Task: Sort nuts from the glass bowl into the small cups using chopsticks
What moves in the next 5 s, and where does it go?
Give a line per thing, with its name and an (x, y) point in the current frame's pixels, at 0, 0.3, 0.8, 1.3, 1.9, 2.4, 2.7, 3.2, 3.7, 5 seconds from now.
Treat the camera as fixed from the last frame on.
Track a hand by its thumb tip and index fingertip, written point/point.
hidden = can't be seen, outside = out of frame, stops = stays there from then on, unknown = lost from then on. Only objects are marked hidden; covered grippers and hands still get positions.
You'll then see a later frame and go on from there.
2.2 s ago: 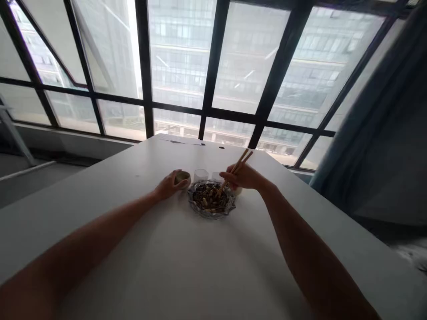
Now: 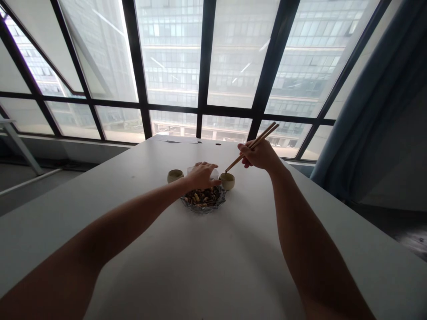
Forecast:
pair of wooden chopsticks: (252, 148) (267, 144) (262, 151) (255, 155) (262, 144) (233, 158) (228, 175) (236, 188) (236, 199) (243, 197)
small green ceramic cup: (227, 181) (228, 181) (234, 182) (235, 184) (230, 181) stops
left hand: (221, 182)/(218, 166) (230, 185)/(225, 169) (231, 191)/(234, 176) (231, 192)/(235, 178) (233, 185)/(229, 171) (188, 181)/(190, 175) (183, 193)/(187, 184) (183, 193)/(186, 186) (183, 193)/(185, 186) (185, 197)/(185, 187)
right hand: (236, 146)/(241, 156) (251, 140)/(255, 152) (248, 146)/(255, 158) (241, 156)/(249, 164) (245, 141)/(249, 154) (215, 160)/(224, 171) (212, 173)/(220, 185) (219, 181)/(225, 193) (220, 193)/(224, 203) (229, 187)/(230, 197)

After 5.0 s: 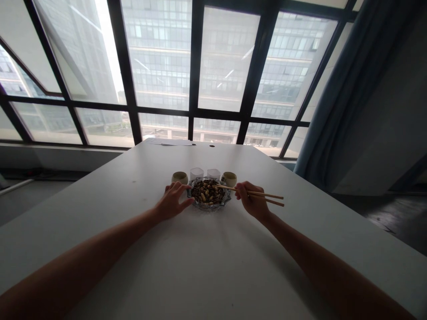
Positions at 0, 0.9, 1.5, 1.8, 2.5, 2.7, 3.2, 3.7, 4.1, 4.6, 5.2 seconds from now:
pair of wooden chopsticks: (250, 193) (244, 193) (251, 191) (250, 193) (252, 192) (253, 191) (247, 202) (251, 195) (230, 171) (241, 174) (238, 175)
left hand: (193, 199)/(191, 189) (189, 191)/(187, 186) (186, 182)/(177, 170) (182, 185)/(176, 171) (183, 182)/(172, 173) (189, 176)/(178, 165) (200, 174)/(198, 159) (202, 173)/(202, 157) (205, 175)/(205, 159) (200, 175)/(194, 164) (190, 177)/(184, 169)
right hand: (238, 185)/(237, 194) (229, 187)/(230, 194) (242, 180)/(237, 189) (242, 183)/(237, 191) (244, 180)/(238, 189) (245, 180)/(238, 189) (235, 193)/(234, 201) (239, 186)/(237, 194) (219, 165)/(221, 173) (225, 174)/(230, 185) (224, 172)/(227, 184)

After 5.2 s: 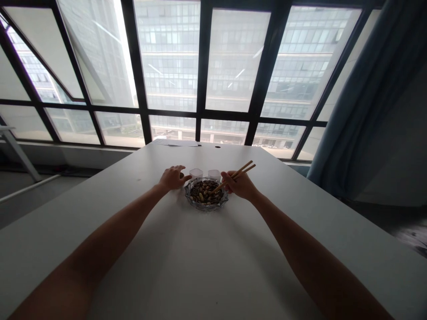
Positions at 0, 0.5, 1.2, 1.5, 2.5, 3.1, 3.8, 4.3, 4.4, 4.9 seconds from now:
pair of wooden chopsticks: (235, 176) (235, 179) (238, 172) (216, 164) (223, 172) (231, 163) (222, 170) (225, 169) stops
left hand: (190, 177)/(185, 169) (183, 186)/(176, 170) (183, 186)/(178, 171) (185, 186)/(179, 171) (184, 186)/(178, 171) (179, 185)/(176, 170) (184, 187)/(181, 171) stops
right hand: (221, 172)/(224, 185) (219, 178)/(224, 187) (224, 166)/(225, 176) (206, 158)/(211, 167) (209, 172)/(218, 180) (218, 156)/(221, 167) (211, 163)/(210, 173) (210, 171)/(218, 182) stops

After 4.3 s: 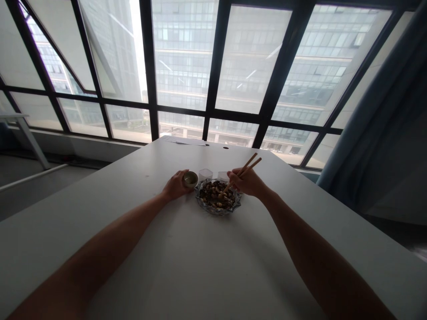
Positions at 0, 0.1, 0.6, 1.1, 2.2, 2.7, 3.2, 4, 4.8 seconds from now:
pair of wooden chopsticks: (242, 172) (240, 173) (241, 175) (233, 181) (235, 178) (245, 169) (251, 169) (263, 166) (249, 172)
small clear plastic cup: (206, 174) (206, 174) (206, 174) (206, 174) (206, 174) (206, 174) (206, 174) (214, 169) (209, 173)
left hand: (193, 189)/(190, 171) (193, 188)/(190, 170) (192, 187)/(189, 170) (193, 187)/(189, 170) (194, 187)/(189, 171) (190, 187)/(188, 171) (194, 182)/(185, 170) (211, 177)/(217, 162) (210, 177)/(209, 165)
right hand: (225, 174)/(232, 185) (226, 170)/(231, 182) (224, 172)/(231, 184) (217, 177)/(224, 187) (220, 175)/(227, 186) (237, 155)/(234, 171) (239, 160)/(237, 173) (254, 155)/(249, 169) (236, 164)/(237, 177)

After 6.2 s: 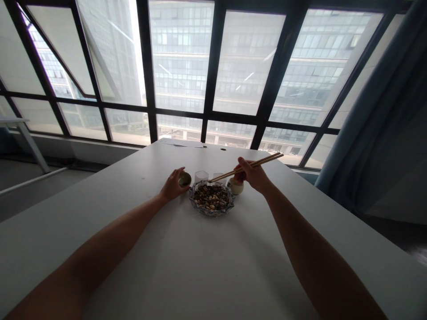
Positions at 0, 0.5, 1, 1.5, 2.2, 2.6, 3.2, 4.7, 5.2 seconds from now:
pair of wooden chopsticks: (246, 168) (246, 166) (217, 186) (227, 177) (227, 179) (226, 179) (226, 179) (232, 178) (234, 175)
left hand: (189, 185)/(185, 168) (188, 185)/(187, 169) (190, 185)/(189, 168) (189, 185)/(184, 169) (189, 183)/(182, 171) (189, 183)/(182, 171) (189, 182)/(182, 171) (204, 180)/(206, 165) (203, 179)/(200, 171)
right hand: (237, 155)/(235, 170) (235, 155)/(232, 169) (199, 183)/(202, 188) (213, 171)/(217, 184) (213, 173)/(216, 184) (211, 174)/(215, 184) (211, 175)/(214, 185) (220, 170)/(220, 177) (223, 168)/(226, 180)

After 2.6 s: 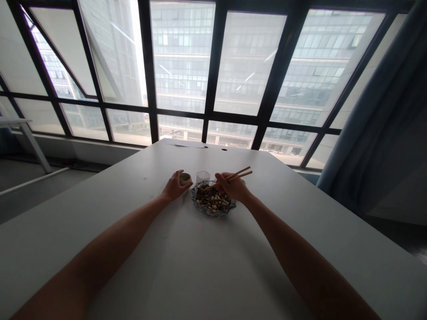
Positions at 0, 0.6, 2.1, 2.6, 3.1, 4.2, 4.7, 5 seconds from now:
pair of wooden chopsticks: (228, 180) (228, 179) (233, 178) (236, 176) (234, 177) (241, 171) (220, 182) (235, 178)
left hand: (191, 183)/(183, 171) (191, 183)/(184, 172) (206, 181)/(208, 165) (204, 179)/(201, 171) (199, 177)/(194, 170) (189, 190)/(186, 175) stops
right hand: (213, 175)/(216, 185) (213, 176)/(216, 185) (222, 171)/(222, 178) (225, 169)/(227, 180) (222, 172)/(226, 182) (233, 159)/(230, 171) (209, 175)/(209, 184) (220, 171)/(226, 186)

